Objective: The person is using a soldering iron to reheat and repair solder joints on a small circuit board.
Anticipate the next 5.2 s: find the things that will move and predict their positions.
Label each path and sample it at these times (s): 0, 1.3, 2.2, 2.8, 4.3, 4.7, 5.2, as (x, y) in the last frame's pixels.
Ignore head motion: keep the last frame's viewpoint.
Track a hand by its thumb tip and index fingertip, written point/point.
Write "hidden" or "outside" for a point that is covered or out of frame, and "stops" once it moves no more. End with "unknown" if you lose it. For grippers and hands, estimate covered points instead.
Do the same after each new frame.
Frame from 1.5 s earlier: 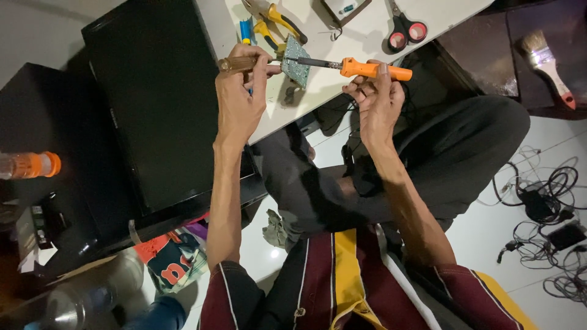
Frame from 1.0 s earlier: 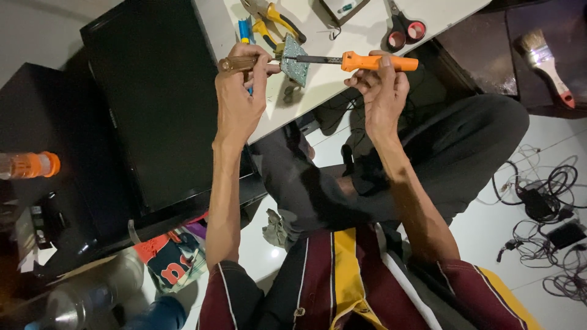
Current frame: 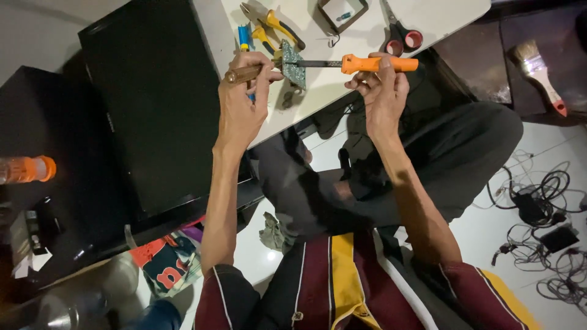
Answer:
orange soldering iron: (354, 64) outside outside outside hidden hidden hidden
small circuit board with yellow transformer: (292, 65) (266, 73) (272, 67) (289, 68) (282, 123) (281, 131) (277, 139)
tester screwdriver with translucent brown handle: (250, 72) (238, 80) (241, 74) (246, 99) (229, 137) (239, 134) (229, 139)
left hand: (271, 73)/(271, 66) (256, 79)/(254, 77) (260, 72)/(258, 68) (266, 93)/(265, 79) (284, 146)/(250, 119) (295, 155)/(253, 150) (291, 163)/(253, 147)
right hand: (387, 61)/(373, 57) outside (294, 91)/(283, 34) (295, 95)/(286, 47) (293, 153)/(279, 107) (303, 156)/(273, 113) (289, 170)/(270, 102)

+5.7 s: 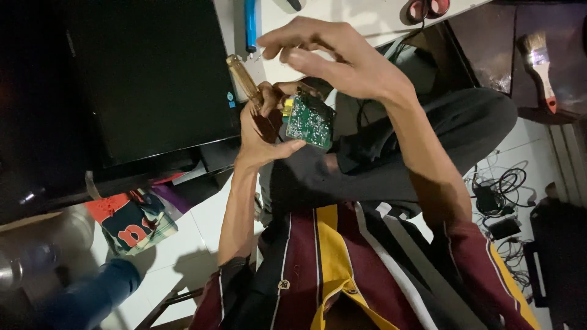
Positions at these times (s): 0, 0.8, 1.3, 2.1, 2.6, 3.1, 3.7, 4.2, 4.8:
small circuit board with yellow transformer: (309, 119) (313, 118) (301, 91) (304, 92) (307, 86) (303, 84) (310, 82) (317, 80) (319, 83)
tester screwdriver with translucent brown handle: (250, 89) (284, 55) (361, 118) (360, 124) (353, 110) (348, 112) (357, 108) (374, 106) (370, 106)
left hand: (301, 146)/(273, 111) (318, 137)/(307, 78) (317, 104)/(295, 61) (321, 99)/(295, 57) (320, 94)/(296, 52) (316, 91)/(290, 51) (323, 88)/(298, 48) (322, 89)/(311, 45) (334, 95)/(313, 59)
right hand: (291, 60)/(263, 42) (292, 42)/(287, 37) (356, 127)/(356, 111) (347, 122)/(351, 105) (347, 117)/(346, 102) (337, 116)/(341, 101) (350, 110)/(352, 96) (364, 110)/(367, 93) (342, 117)/(345, 101)

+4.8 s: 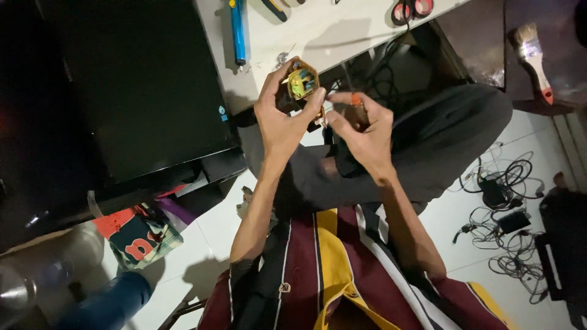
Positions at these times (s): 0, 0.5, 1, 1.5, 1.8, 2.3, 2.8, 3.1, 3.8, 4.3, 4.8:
small circuit board with yellow transformer: (304, 84) (313, 85) (317, 90) (316, 94) (310, 90) (302, 82) (297, 75) (296, 67) (293, 66) (295, 68) (290, 64)
tester screwdriver with translucent brown handle: (358, 104) (360, 106) (363, 103) (359, 113) (354, 116) (348, 109) (354, 104) (352, 89) (345, 90) (354, 83) (337, 92)
left hand: (321, 95)/(296, 61) (309, 91)/(294, 65) (302, 92)/(294, 67) (298, 101)/(303, 85) (330, 110)/(305, 74) (323, 94)/(289, 60) (321, 86)/(281, 45) (314, 78)/(280, 36) (310, 74)/(276, 36) (313, 79)/(281, 39) (310, 71)/(271, 36)
right hand: (331, 117)/(333, 100) (329, 110)/(333, 101) (334, 107)/(336, 105) (327, 118)/(334, 111) (324, 117)/(333, 112) (352, 115)/(346, 89) (345, 101)/(338, 79) (346, 90)/(337, 71) (334, 89)/(330, 69) (343, 81)/(336, 66) (325, 82)/(324, 67)

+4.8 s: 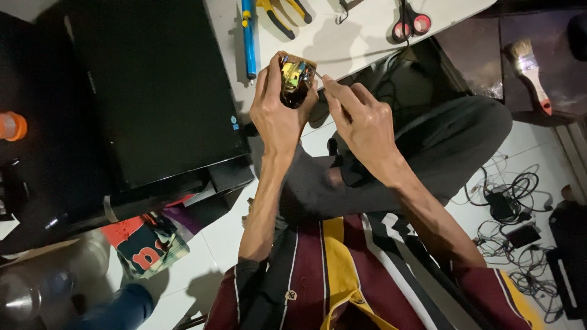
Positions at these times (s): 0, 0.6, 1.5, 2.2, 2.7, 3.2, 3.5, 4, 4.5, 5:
tester screwdriver with translucent brown handle: (340, 103) (341, 90) (337, 83) (350, 87) (341, 96) (344, 94) (352, 82) (346, 87) (336, 91) (347, 85)
left hand: (315, 84)/(279, 53) (311, 80)/(277, 46) stops
right hand: (330, 93)/(328, 80) (337, 89)/(331, 72) (339, 83)/(326, 67) (340, 85)/(332, 73) (330, 87)/(320, 73) (329, 92)/(321, 75) (339, 83)/(328, 71) (340, 90)/(318, 62) (328, 92)/(313, 60) (336, 85)/(315, 62)

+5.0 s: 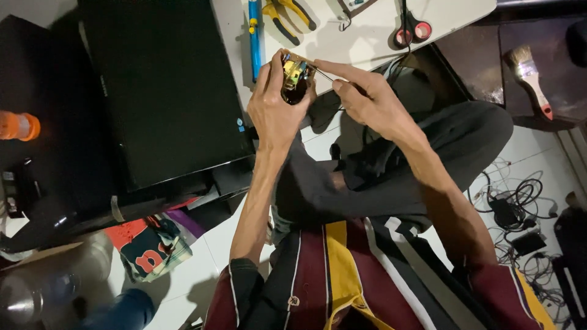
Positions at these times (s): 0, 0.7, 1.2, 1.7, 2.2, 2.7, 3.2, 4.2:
small circuit board with yellow transformer: (296, 75) (296, 72) (311, 78) (302, 73) (306, 69) (303, 72) (301, 73) (312, 69)
tester screwdriver with translucent brown handle: (348, 86) (339, 88) (344, 68) (347, 76) (351, 79) (354, 82) (348, 82) hidden
left hand: (310, 83)/(280, 49) (308, 79)/(277, 45) (325, 87)/(295, 53) (319, 78)/(286, 44) (313, 75)/(286, 41) (313, 81)/(286, 47) (311, 83)/(282, 48) (305, 69)/(301, 42)
right hand: (337, 86)/(317, 65) (332, 88)/(318, 57) (336, 72)/(321, 45) (345, 76)/(336, 62) (342, 74)/(335, 57) (336, 76)/(334, 79) (329, 77)/(327, 79) (330, 66)/(345, 102)

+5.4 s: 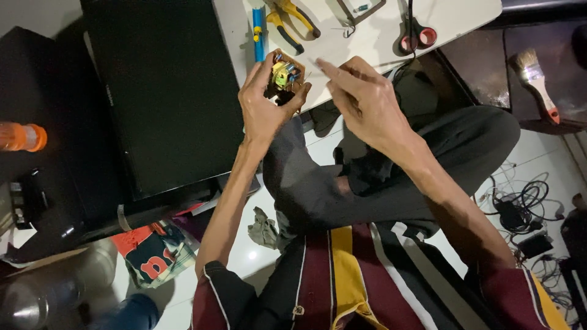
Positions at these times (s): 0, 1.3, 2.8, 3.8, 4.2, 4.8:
tester screwdriver with translucent brown handle: (327, 76) (330, 90) (337, 85) (340, 81) (323, 92) (342, 83)
right hand: (333, 87)/(317, 63) (322, 85)/(311, 76) (322, 83)/(312, 76) (324, 81)/(317, 76) (324, 88)/(311, 73) (325, 83)/(318, 75)

